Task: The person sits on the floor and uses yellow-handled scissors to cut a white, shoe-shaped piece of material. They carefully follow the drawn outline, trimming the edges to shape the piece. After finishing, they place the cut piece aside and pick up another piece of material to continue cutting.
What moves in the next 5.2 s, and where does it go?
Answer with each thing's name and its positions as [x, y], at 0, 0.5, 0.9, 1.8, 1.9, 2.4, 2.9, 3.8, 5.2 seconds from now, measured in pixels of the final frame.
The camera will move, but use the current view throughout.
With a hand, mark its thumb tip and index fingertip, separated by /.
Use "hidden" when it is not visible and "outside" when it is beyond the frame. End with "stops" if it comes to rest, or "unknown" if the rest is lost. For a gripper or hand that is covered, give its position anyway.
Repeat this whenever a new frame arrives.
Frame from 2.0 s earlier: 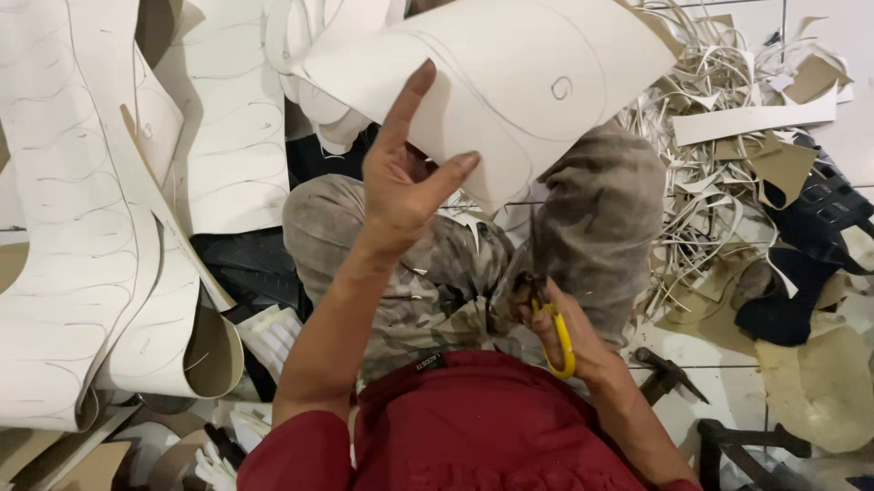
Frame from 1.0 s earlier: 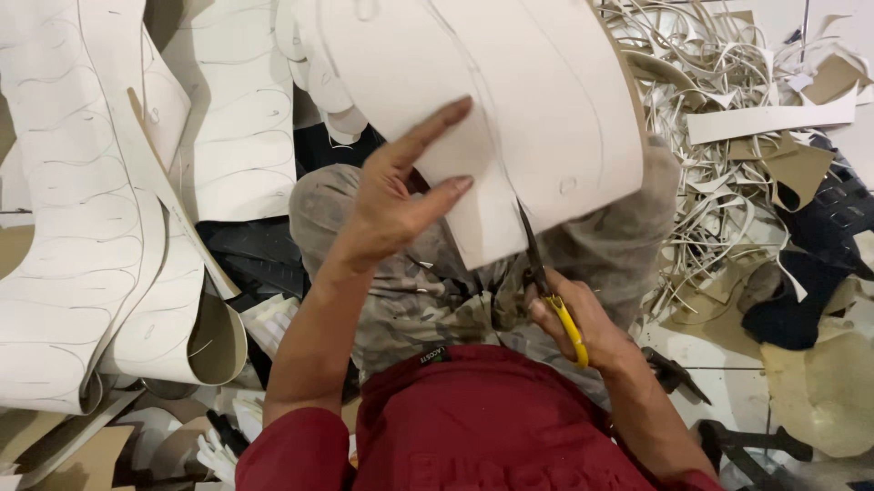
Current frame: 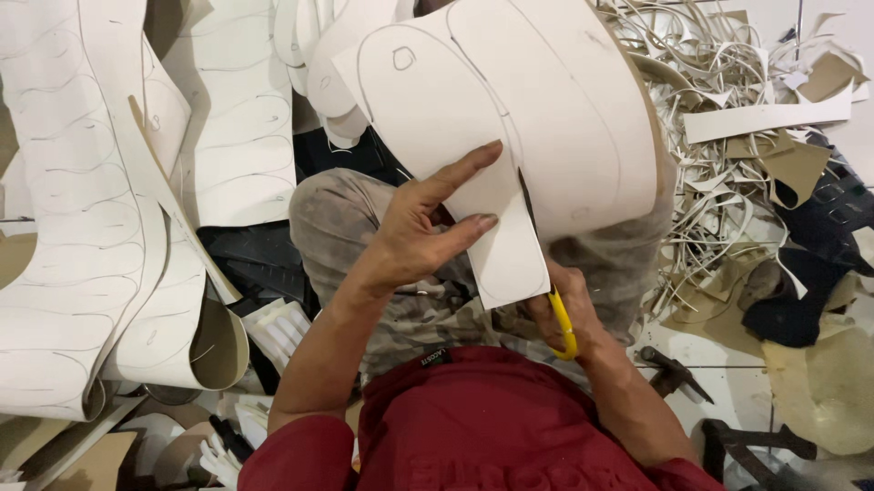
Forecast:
yellow-handled scissors: [554, 289] [544, 276] [533, 271] [535, 248] [535, 242] [521, 224] [536, 215] [516, 260] [520, 272]
white shoe-shaped insole piece: [457, 161] [471, 194] [461, 194] [460, 216] [466, 221] [446, 218] [461, 173] [399, 143] [404, 129]
white sheet with tan backing: [567, 109] [569, 115] [567, 118] [575, 150] [586, 163] [501, 205] stops
left hand: [490, 224]/[490, 152] [479, 204]/[465, 137] [464, 193]/[436, 117] [473, 231]/[466, 154] [483, 240]/[479, 168] [460, 235]/[459, 170] [485, 246]/[490, 208] [464, 198]/[421, 138] [468, 213]/[452, 143]
right hand: [527, 286]/[519, 290] [544, 331]/[513, 258] [522, 291]/[518, 282] [522, 255]/[519, 264] [523, 246]/[515, 256] [510, 223]/[503, 243] [496, 241]/[495, 238] [515, 286]/[489, 255] [508, 298]/[512, 283]

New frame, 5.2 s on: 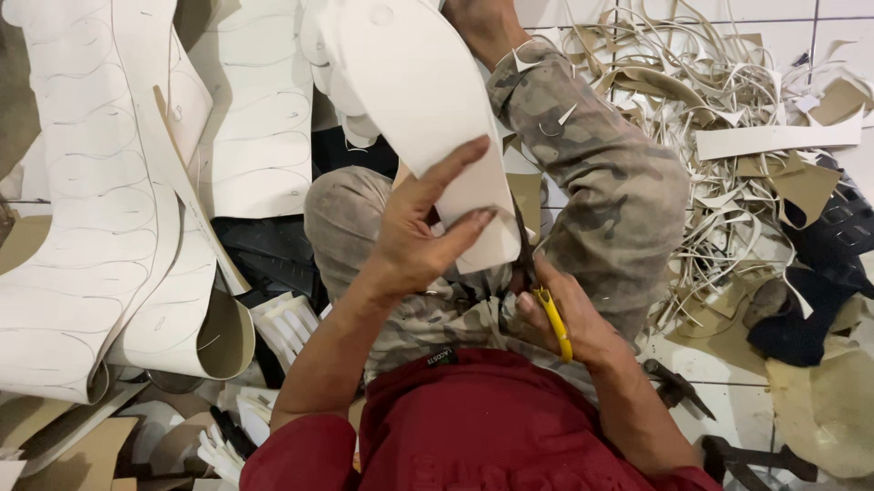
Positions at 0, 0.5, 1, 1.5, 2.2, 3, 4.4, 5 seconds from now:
yellow-handled scissors: [533, 274] [537, 278] [545, 276] [544, 274] [541, 254] [553, 244] [559, 248] [566, 247]
white shoe-shaped insole piece: [434, 125] [447, 143] [463, 161] [465, 164] [479, 184] [499, 202] [507, 225] [504, 234]
left hand: [490, 210]/[480, 141] [500, 215]/[485, 145] [495, 215]/[489, 147] [479, 193]/[482, 154] [487, 199]/[497, 165] [513, 224]/[508, 169] [511, 228]/[513, 169] [516, 237]/[529, 182]
right hand: [520, 299]/[524, 285] [526, 284]/[525, 299] [524, 288]/[521, 278] [528, 290]/[528, 289] [537, 267]/[526, 287] [547, 264]/[523, 250] [557, 264]/[534, 254] [565, 254]/[543, 263]

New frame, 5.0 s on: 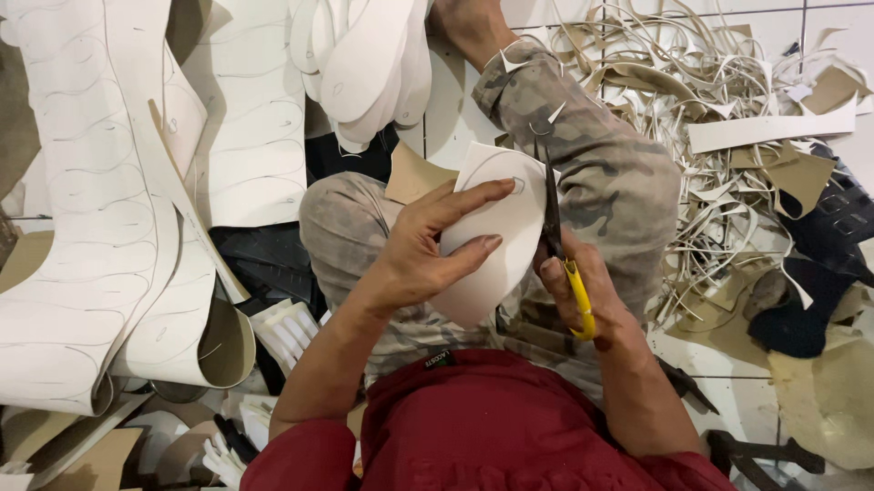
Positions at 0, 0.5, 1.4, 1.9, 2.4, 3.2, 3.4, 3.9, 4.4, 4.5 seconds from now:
yellow-handled scissors: [556, 245] [559, 249] [565, 250] [585, 233] [535, 249] [538, 247] [542, 247] [545, 251] stops
white shoe-shaped insole piece: [489, 235] [476, 236] [457, 232] [412, 154] [471, 165] [469, 157] [470, 157] [455, 143] [444, 131] [439, 127]
left hand: [501, 237]/[511, 182] [488, 240]/[505, 188] [468, 227]/[485, 179] [378, 145]/[350, 132] [466, 192]/[458, 145] [523, 212]/[488, 184] [522, 215]/[486, 190] [512, 211]/[479, 170] [495, 213]/[468, 153] [491, 208]/[468, 150]
right hand: [555, 253]/[534, 262] [554, 263]/[550, 275] [554, 268]/[568, 275] [576, 242]/[564, 268] [531, 262]/[518, 279] [522, 275]/[516, 253] [506, 260]/[497, 228] [538, 267]/[523, 279] [548, 270]/[535, 288] [545, 273]/[539, 289]

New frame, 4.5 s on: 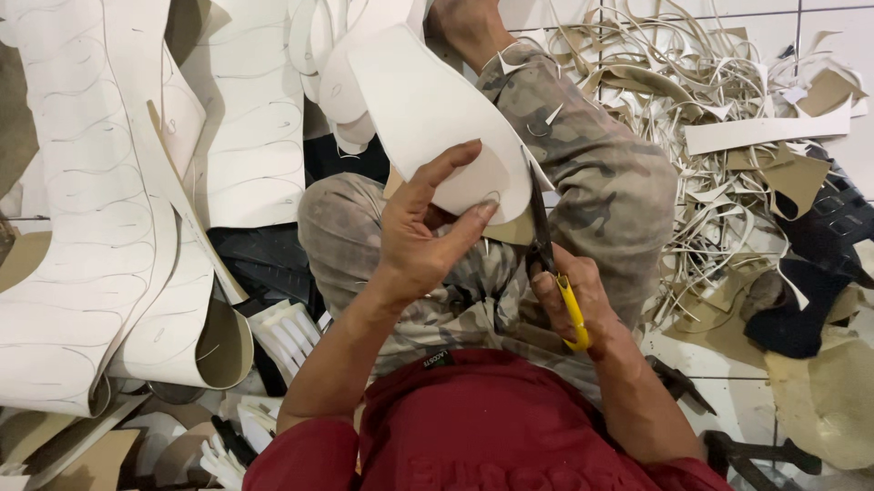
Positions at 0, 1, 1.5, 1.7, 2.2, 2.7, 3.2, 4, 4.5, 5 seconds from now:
yellow-handled scissors: [545, 254] [545, 255] [544, 253] [539, 252] [536, 260] [543, 255] [558, 274] [533, 186] [546, 205] [546, 214]
white shoe-shaped insole piece: [437, 128] [446, 120] [452, 126] [460, 137] [474, 149] [483, 160] [492, 195] [502, 206] [517, 231] [518, 235]
left hand: [489, 208]/[466, 151] [487, 211]/[473, 150] [496, 217]/[488, 158] [474, 200]/[480, 168] [477, 208]/[474, 152] [488, 215]/[483, 155] [489, 221]/[484, 150] [474, 204]/[477, 163] [501, 226]/[494, 162] [506, 235]/[502, 170]
right hand: [543, 274]/[536, 289] [545, 270]/[534, 286] [540, 267]/[530, 282] [542, 268]/[536, 286] [523, 276]/[505, 237] [529, 274]/[527, 283] [540, 296]/[512, 264] [538, 307]/[523, 289] [523, 280]/[522, 272] [535, 283]/[532, 268]

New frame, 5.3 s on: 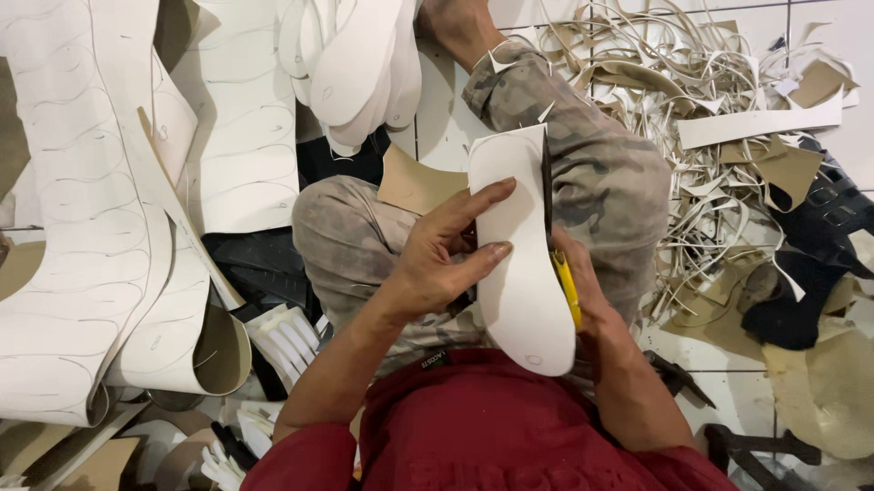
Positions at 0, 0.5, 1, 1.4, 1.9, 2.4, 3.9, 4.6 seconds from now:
yellow-handled scissors: [553, 243] [547, 241] [551, 243] [551, 245] [554, 249] [561, 256] [531, 239] [539, 242]
white shoe-shaped insole piece: [516, 245] [502, 245] [490, 249] [475, 251] [456, 251] [437, 256] [424, 171] [417, 168]
left hand: [507, 250]/[506, 186] [505, 230]/[506, 180] [497, 234]/[504, 184] [487, 235]/[501, 187] [466, 234]/[493, 186] [454, 239]/[489, 193] [513, 194]/[486, 159] [508, 196]/[488, 164]
right hand: [536, 257]/[518, 249] [530, 255]/[519, 217] [541, 251]/[530, 261] [542, 257]/[542, 265] [545, 267]/[553, 271] [550, 268]/[566, 276] [504, 259]/[504, 231] [530, 261]/[514, 236]

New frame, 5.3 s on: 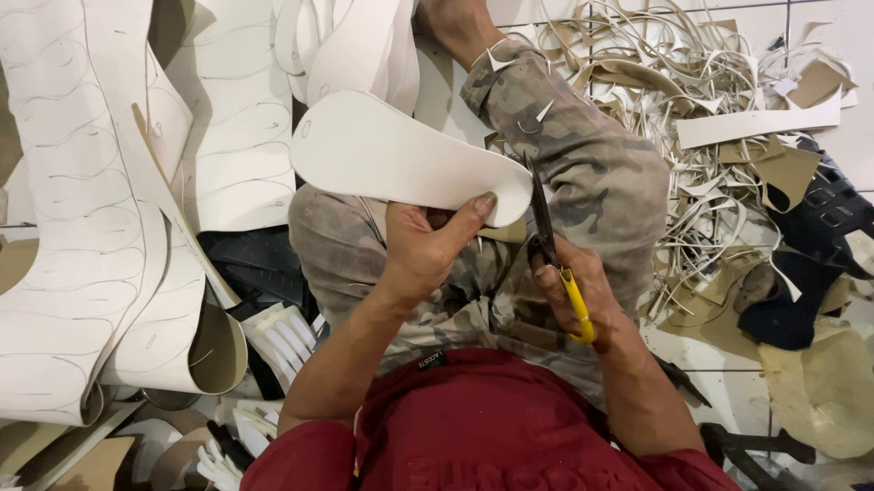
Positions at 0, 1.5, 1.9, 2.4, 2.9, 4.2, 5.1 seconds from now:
yellow-handled scissors: [550, 251] [548, 254] [572, 212] [560, 203] [554, 207] [610, 195] [798, 168]
white shoe-shaped insole piece: [410, 160] [398, 149] [412, 133] [330, 18] stops
white sheet with tan backing: [496, 230] [496, 230] [496, 230] [496, 230] [437, 203] [605, 231] [741, 177]
left hand: [492, 203]/[475, 167] [470, 216]/[455, 165] [426, 198]/[409, 134] [328, 136]/[303, 114] [412, 199]/[411, 176] [508, 191]/[497, 145] [384, 250]/[378, 223]
right hand: [540, 264]/[537, 279] [541, 269]/[554, 273] [567, 220]/[549, 251] [556, 214]/[537, 241] [542, 215]/[533, 238] [622, 259]/[604, 206] [687, 190]/[697, 175]

